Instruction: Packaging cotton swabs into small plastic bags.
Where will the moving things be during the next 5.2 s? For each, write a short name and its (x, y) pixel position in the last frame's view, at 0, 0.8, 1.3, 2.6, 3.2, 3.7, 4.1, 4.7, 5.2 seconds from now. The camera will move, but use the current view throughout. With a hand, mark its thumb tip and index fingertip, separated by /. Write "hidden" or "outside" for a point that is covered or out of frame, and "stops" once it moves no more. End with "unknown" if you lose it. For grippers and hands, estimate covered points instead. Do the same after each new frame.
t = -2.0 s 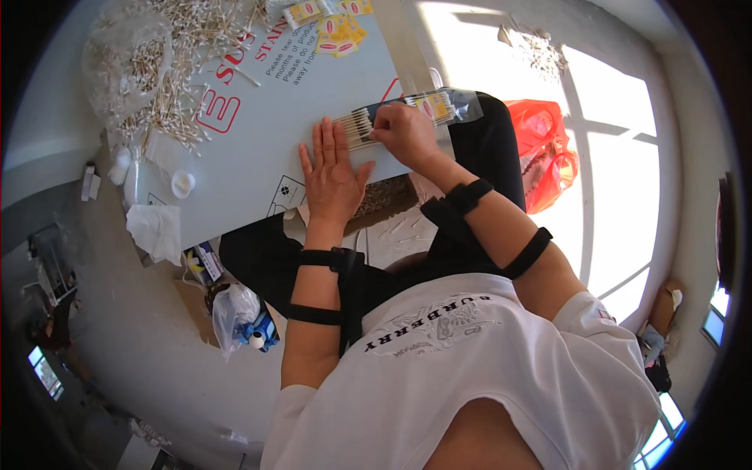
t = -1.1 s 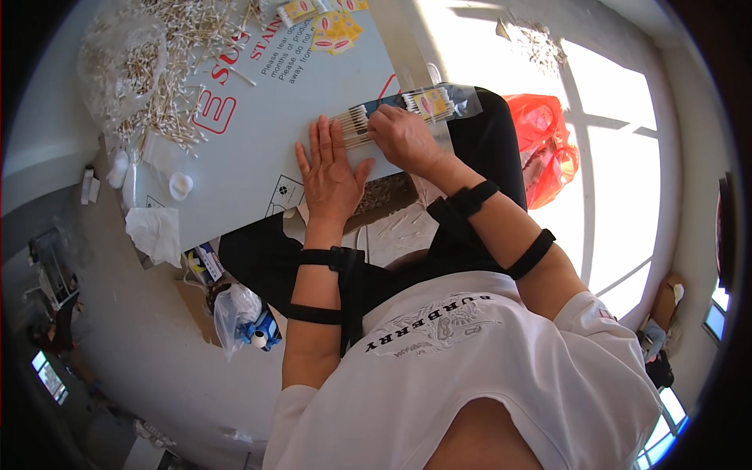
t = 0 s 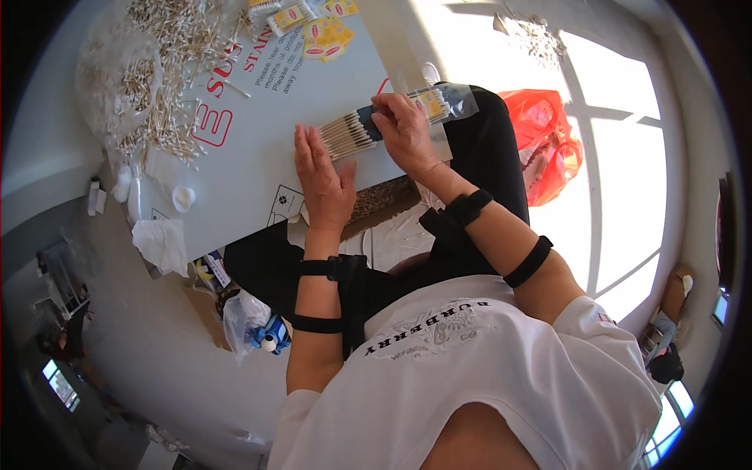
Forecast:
cotton swab: hidden hidden hidden hidden hidden hidden hidden (192, 125) (324, 101)
left hand: (357, 160)/(319, 126) (324, 148)/(314, 132) (339, 134)/(340, 128) (335, 162)/(335, 156) (331, 146)/(330, 141) (296, 162)/(294, 161) (196, 109)/(196, 108) (196, 120)/(192, 125) (326, 96)/(324, 99)
right hand: (371, 120)/(371, 111) (383, 130)/(382, 120) (371, 180)/(375, 174) (368, 176)/(363, 167) (370, 175)/(365, 167) (375, 174)/(366, 160) (373, 174)/(368, 161) (378, 173)/(372, 161) (371, 172)/(366, 161)

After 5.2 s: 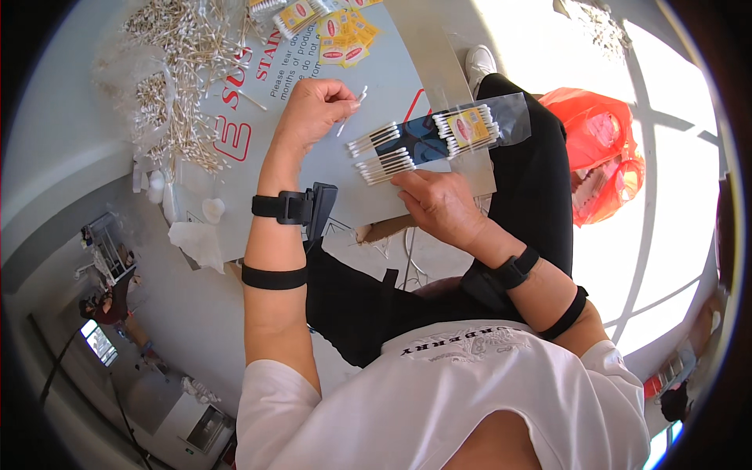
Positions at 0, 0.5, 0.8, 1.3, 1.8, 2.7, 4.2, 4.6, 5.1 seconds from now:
row of cotton swabs: (381, 153) (381, 153) (381, 153) (384, 154) (386, 153) (391, 148) (394, 149) stops
cotton swab: (353, 110) (367, 120) (377, 136) hidden hidden hidden hidden hidden hidden
left hand: (355, 104)/(353, 108) (363, 109)/(356, 108) (371, 128)/(369, 125) (319, 150)/(307, 121) (332, 164)/(306, 137) (415, 173)/(370, 126) unknown
right hand: (405, 194)/(400, 182) (406, 194)/(399, 182) (406, 192)/(399, 181) (409, 132)/(408, 102) (403, 125)/(401, 100) (422, 159)/(426, 160) (413, 148)/(412, 144) (414, 141)/(409, 134) (415, 149)/(414, 139)

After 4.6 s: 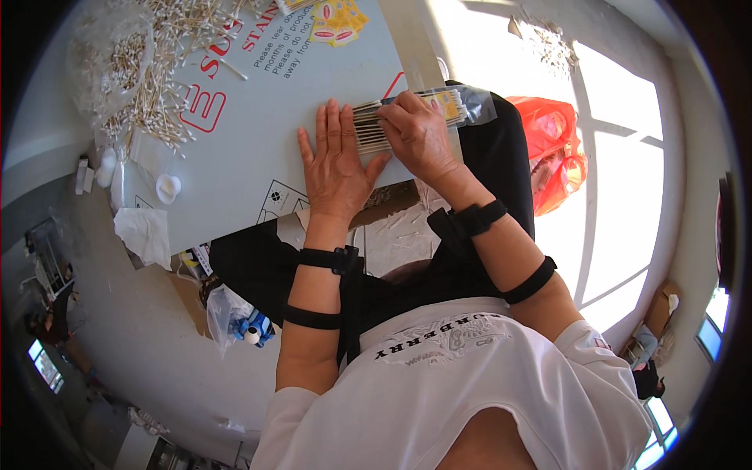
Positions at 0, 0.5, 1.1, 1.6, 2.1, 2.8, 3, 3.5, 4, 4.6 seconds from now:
cotton swab: hidden hidden hidden hidden (355, 113) (333, 139) (353, 200) (363, 203) hidden hidden
cotton swab: hidden hidden hidden hidden hidden hidden hidden (195, 130) (251, 106) (360, 115)
right hand: (385, 121)/(382, 114) (386, 129)/(386, 119) (374, 137)/(367, 104) (376, 112)/(376, 108) (377, 113)/(376, 111) (355, 150)/(359, 150) (375, 192)/(375, 189) (389, 207)/(386, 205) (384, 209)/(383, 207) (392, 145)/(392, 130)

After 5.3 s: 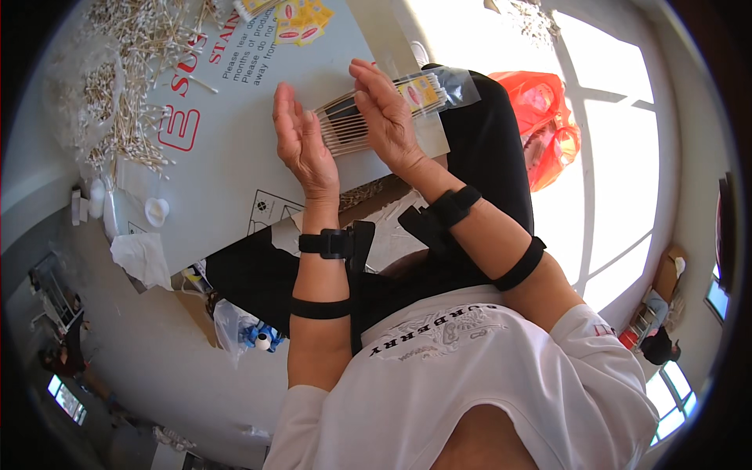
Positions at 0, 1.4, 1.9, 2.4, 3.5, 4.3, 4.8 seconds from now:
row of cotton swabs: (344, 126) (352, 116) (353, 116) (355, 115) (377, 104) (390, 102) (392, 101)
clear swab bag with yellow label: (434, 92) (434, 92) (434, 92) (430, 94) (417, 91) stops
left hand: (314, 109)/(284, 83) (373, 143)/(334, 101) (372, 143)/(337, 101) (361, 146)/(335, 101) (392, 116)/(353, 76) (363, 89)/(343, 63) (364, 90)/(343, 63)
right hand: (354, 97)/(349, 67) (364, 108)/(354, 99) (364, 103)/(357, 99) (363, 149)/(356, 99) (425, 76)/(433, 51) (421, 67)/(408, 71) (432, 69)/(422, 72)

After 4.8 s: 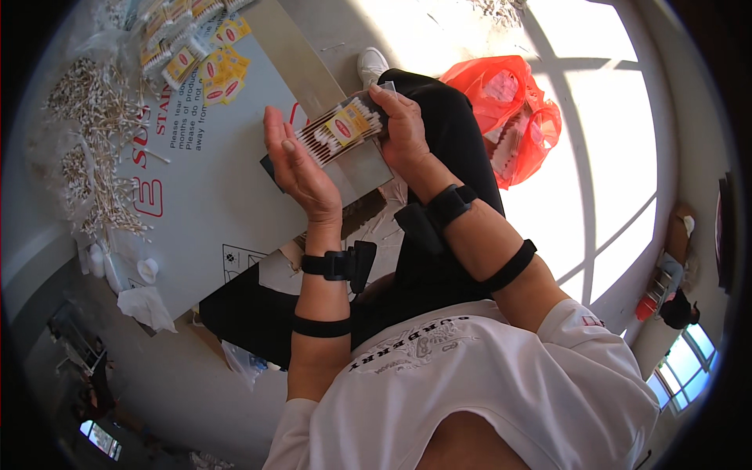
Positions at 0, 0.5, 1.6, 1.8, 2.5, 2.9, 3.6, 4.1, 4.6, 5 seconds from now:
row of cotton swabs: (320, 141) (323, 139) (342, 125) (344, 126) (346, 126) (343, 132) (345, 130) (352, 127) (346, 129) (343, 131)
left hand: (283, 142)/(269, 110) (285, 139)/(273, 109) (348, 122)/(312, 88) (375, 139)/(326, 103) (374, 144)/(325, 102) (322, 138)/(278, 111) (292, 133)/(278, 103) (313, 137)/(273, 110) (368, 146)/(318, 106) (364, 145)/(315, 108)
right hand: (367, 88)/(359, 93) (359, 92)/(360, 108) (362, 90)/(357, 109) (375, 87)/(368, 106) (371, 99)/(370, 110) (377, 82)/(370, 97) (356, 91)/(355, 105) (371, 85)/(364, 100) (374, 141)/(348, 98) (366, 141)/(338, 104)

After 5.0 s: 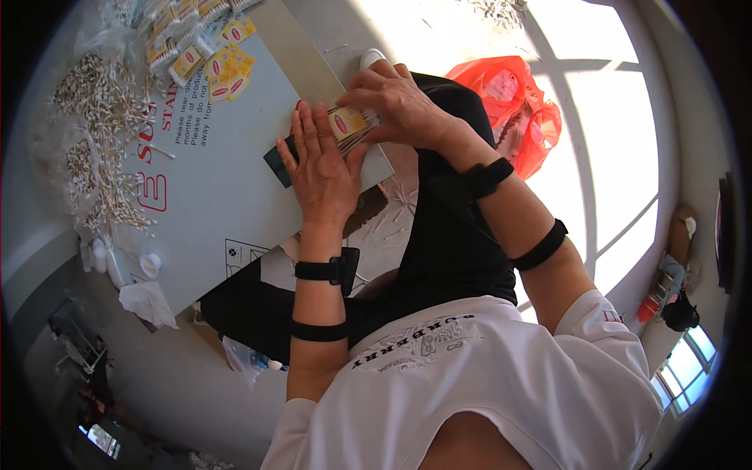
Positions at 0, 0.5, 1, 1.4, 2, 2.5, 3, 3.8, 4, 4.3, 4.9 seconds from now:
small handful of cotton swabs: hidden hidden hidden hidden hidden hidden hidden hidden (140, 176) (154, 158) (214, 162)
left hand: (365, 142)/(317, 106) (311, 137)/(275, 110) (368, 147)/(324, 107) (374, 148)/(325, 107) (367, 154)/(305, 121) (367, 156)/(319, 115) (348, 143)/(307, 105) (154, 173)/(143, 171) (138, 184)/(127, 175) (159, 157)/(152, 158) (216, 178)/(182, 169)
right hand: (367, 139)/(340, 102) (357, 146)/(329, 111) (365, 85)/(384, 65) (340, 84)/(359, 99) (344, 80)/(360, 97) (348, 82)/(363, 99) (348, 80)/(364, 98) (274, 143)/(275, 138) (256, 166)/(258, 160) (242, 163)/(242, 160) (230, 136)/(236, 122)

